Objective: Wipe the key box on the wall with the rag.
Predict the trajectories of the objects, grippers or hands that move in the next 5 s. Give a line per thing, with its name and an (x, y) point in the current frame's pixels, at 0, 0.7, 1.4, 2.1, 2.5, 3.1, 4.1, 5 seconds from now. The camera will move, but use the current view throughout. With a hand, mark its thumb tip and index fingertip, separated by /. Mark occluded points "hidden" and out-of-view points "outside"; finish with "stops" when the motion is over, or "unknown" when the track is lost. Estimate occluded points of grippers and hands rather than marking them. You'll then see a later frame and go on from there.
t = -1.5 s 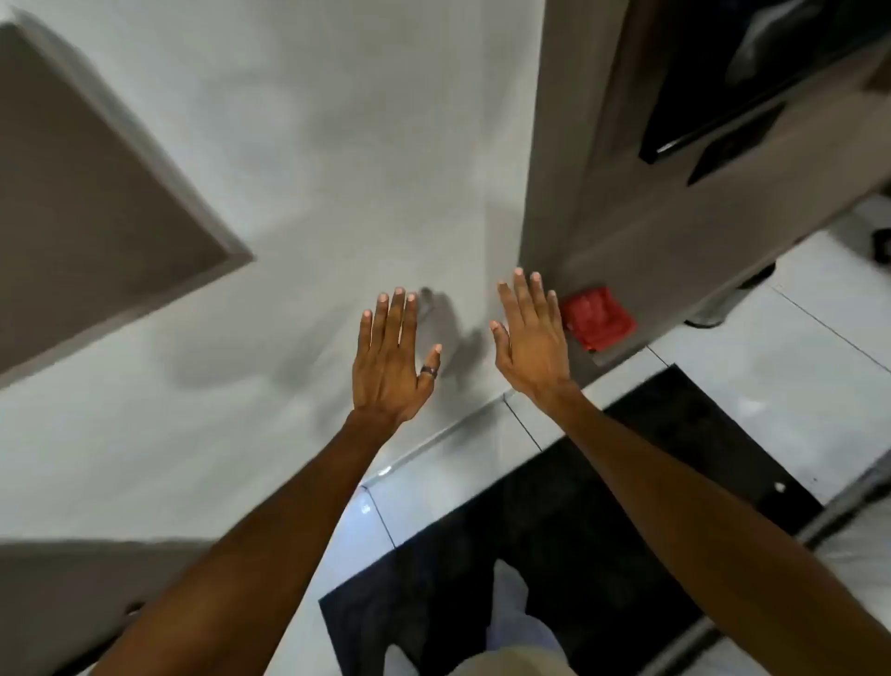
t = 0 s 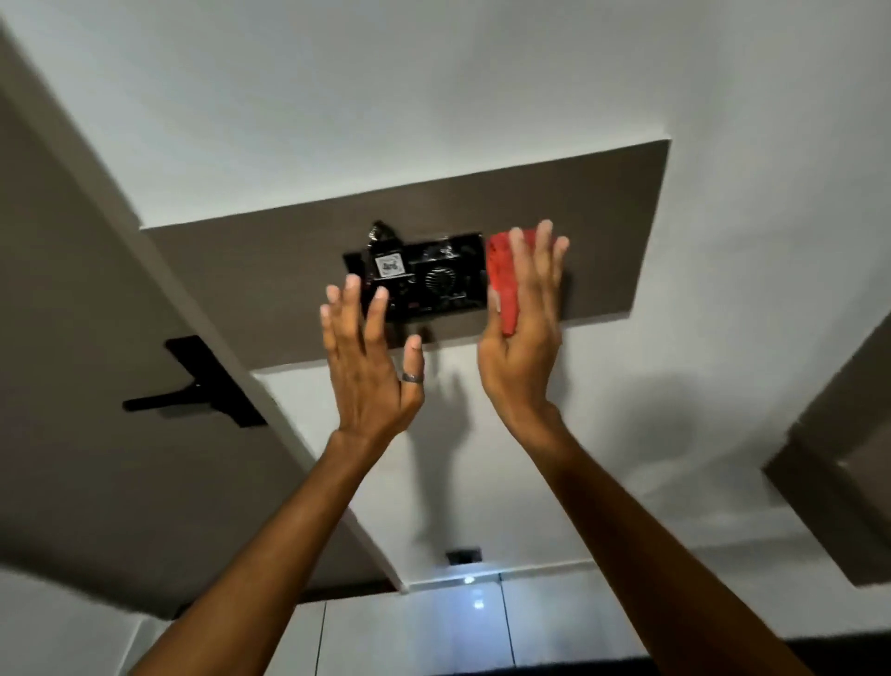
red rag: (514, 276) (420, 252) (426, 237) (449, 240) (463, 240) (429, 242) (452, 265) (452, 254)
left hand: (408, 330)/(371, 284) (324, 271)/(293, 223) (325, 262)/(290, 215) (324, 263)/(289, 216) (327, 266)/(295, 218) stops
right hand: (497, 286)/(519, 238) (415, 280)/(415, 236) (421, 246)/(421, 207) (448, 238)/(448, 220) (465, 235)/(462, 223) (400, 250)/(402, 216) (429, 288)/(422, 245) (438, 261)/(442, 221)

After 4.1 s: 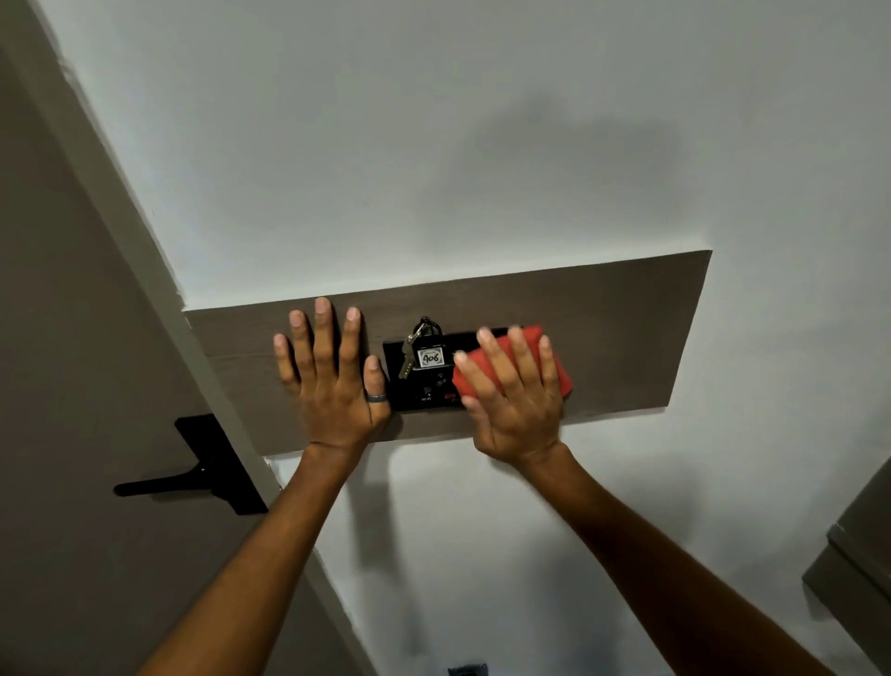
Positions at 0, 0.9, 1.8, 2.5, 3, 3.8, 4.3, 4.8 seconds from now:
red rag: (512, 368) (519, 355) (510, 376) (497, 365) (434, 376) (436, 378) (477, 356) (515, 361)
left hand: (366, 353)/(344, 305) (365, 350)/(342, 302) (364, 354)/(342, 305) (362, 358)/(343, 310) (350, 362)/(341, 316) (349, 364)/(340, 317) (353, 362)/(341, 315) (356, 357)/(335, 312)
right hand: (469, 379)/(464, 336) (481, 354)/(486, 314) (471, 375)/(478, 336) (470, 366)/(476, 331) (406, 375)/(420, 335) (409, 377)/(423, 338) (449, 342)/(452, 311) (467, 367)/(472, 331)

